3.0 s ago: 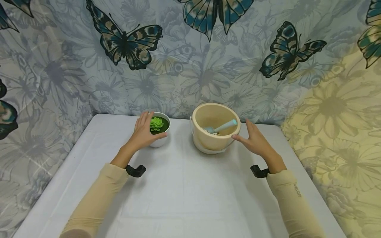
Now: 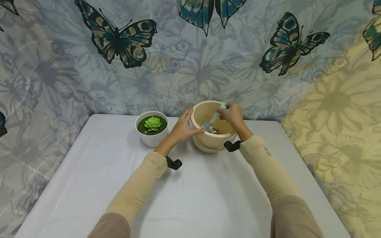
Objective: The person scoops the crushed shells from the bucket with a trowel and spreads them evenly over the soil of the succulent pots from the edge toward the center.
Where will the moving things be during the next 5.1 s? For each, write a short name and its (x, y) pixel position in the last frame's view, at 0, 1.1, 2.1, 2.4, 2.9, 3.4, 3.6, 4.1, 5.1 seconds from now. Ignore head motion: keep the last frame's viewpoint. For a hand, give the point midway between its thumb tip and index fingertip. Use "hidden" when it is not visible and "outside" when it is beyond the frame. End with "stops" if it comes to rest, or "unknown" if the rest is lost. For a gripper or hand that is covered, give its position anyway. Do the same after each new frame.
light blue trowel: (214, 118) (213, 118) (211, 120) (211, 121) (213, 121) (216, 119) (217, 117) (220, 114) (227, 112)
right hand: (224, 110) (219, 108) (220, 107) (220, 109) (221, 111) (230, 106) (231, 105) (239, 102) (249, 100)

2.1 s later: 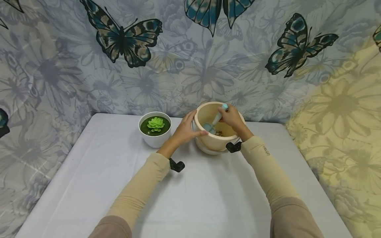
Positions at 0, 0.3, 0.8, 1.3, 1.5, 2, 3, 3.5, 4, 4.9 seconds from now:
light blue trowel: (215, 121) (215, 122) (217, 123) (221, 120) (221, 119) (225, 115) (231, 113) (231, 113) (231, 111) (223, 106)
right hand: (225, 109) (225, 110) (226, 112) (235, 107) (236, 106) (244, 103) (255, 102) (254, 101) (256, 99) (248, 94)

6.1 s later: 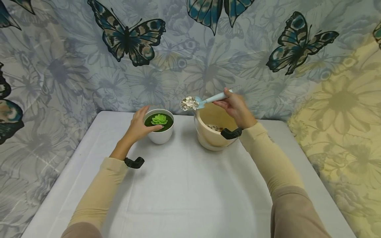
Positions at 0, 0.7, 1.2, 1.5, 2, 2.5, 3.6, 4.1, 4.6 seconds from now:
light blue trowel: (206, 101) (188, 101) (180, 104) (176, 104) (174, 107) (173, 110) (171, 108) stops
right hand: (229, 89) (210, 87) (201, 90) (197, 91) (194, 93) (191, 96) (186, 92) stops

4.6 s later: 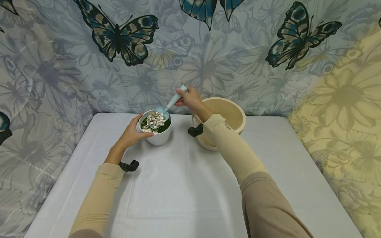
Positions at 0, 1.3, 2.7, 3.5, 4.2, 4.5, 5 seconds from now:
right hand: (181, 90) (183, 92) (173, 95) (175, 95) (177, 94) (178, 95) (176, 96)

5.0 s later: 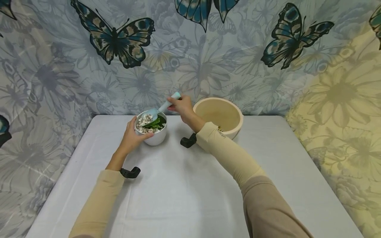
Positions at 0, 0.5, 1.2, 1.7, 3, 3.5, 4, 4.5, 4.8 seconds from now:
light blue trowel: (160, 110) (157, 109) (156, 109) (155, 109) (156, 108) (152, 107) (152, 105) (149, 106) (152, 102)
right hand: (173, 97) (171, 96) (168, 96) (167, 97) (168, 96) (162, 95) (160, 94) (157, 95) (162, 91)

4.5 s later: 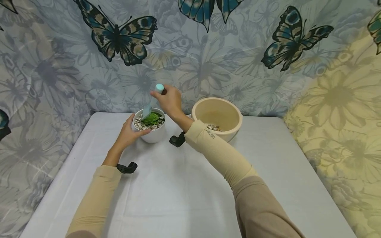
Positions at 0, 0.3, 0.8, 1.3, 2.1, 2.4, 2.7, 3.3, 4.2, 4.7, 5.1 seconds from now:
light blue trowel: (151, 104) (153, 100) (164, 98) (168, 96) (181, 95) (189, 92) (198, 91) (215, 91) (226, 97) (229, 102) (228, 104)
right hand: (158, 93) (163, 89) (177, 83) (184, 82) (200, 81) (210, 77) (219, 75) (238, 76) (249, 81) (249, 86) (246, 90)

